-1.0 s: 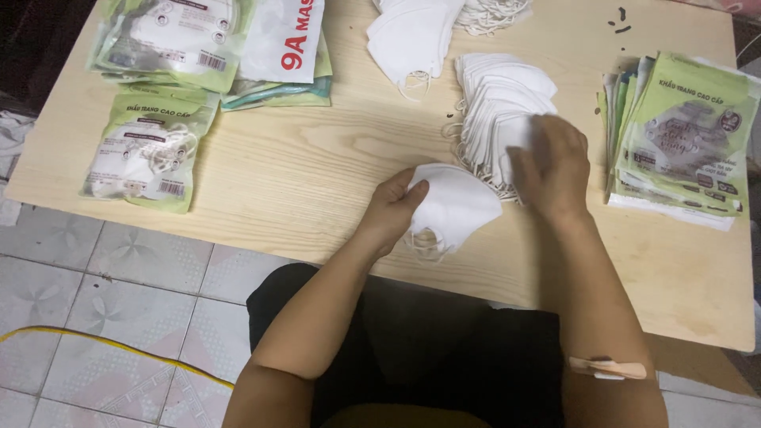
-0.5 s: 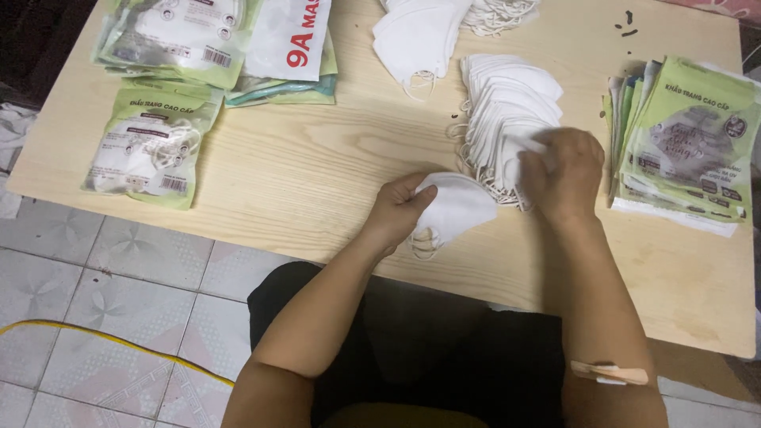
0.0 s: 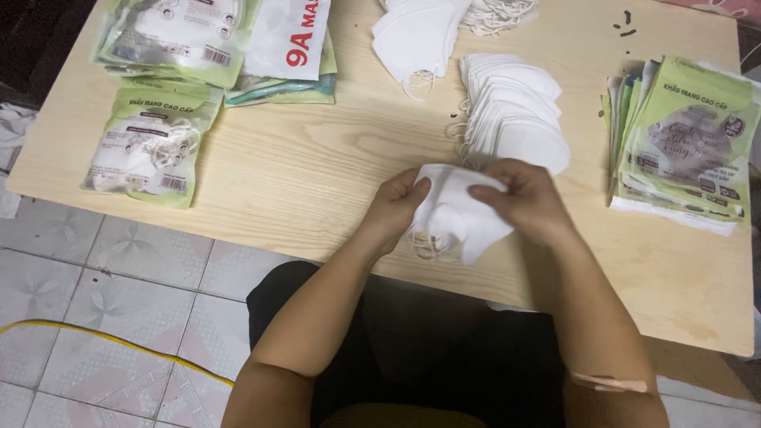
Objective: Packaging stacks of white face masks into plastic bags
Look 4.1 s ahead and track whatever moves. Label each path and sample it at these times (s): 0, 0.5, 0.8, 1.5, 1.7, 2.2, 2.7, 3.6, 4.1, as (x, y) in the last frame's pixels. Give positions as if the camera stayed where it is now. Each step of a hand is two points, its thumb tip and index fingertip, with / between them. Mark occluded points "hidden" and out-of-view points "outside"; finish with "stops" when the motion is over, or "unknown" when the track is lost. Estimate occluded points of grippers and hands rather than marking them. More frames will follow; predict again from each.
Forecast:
white folded face mask: (531, 149) (531, 149) (531, 149) (513, 159) (511, 159) (514, 158) (464, 213) hidden hidden
white folded face mask: hidden hidden hidden hidden hidden hidden (529, 150) (518, 154) (511, 162)
right hand: (472, 192)/(480, 181) (477, 168)/(477, 160) (518, 162)/(540, 126) (530, 152)/(541, 134) (519, 151)/(530, 142) (523, 152)/(529, 147) (463, 196)/(473, 173) (524, 164)/(540, 140) (526, 156)/(543, 140)

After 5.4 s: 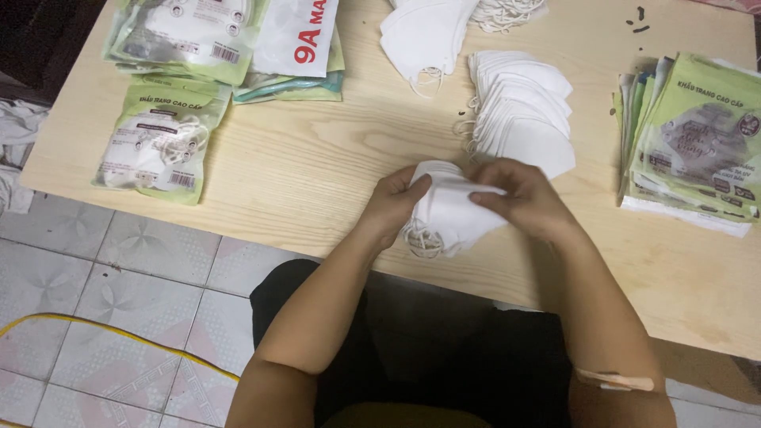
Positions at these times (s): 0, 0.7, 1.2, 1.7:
right hand: (472, 196)/(481, 185) (467, 186)/(471, 176) (532, 163)/(554, 134) (528, 161)/(547, 137)

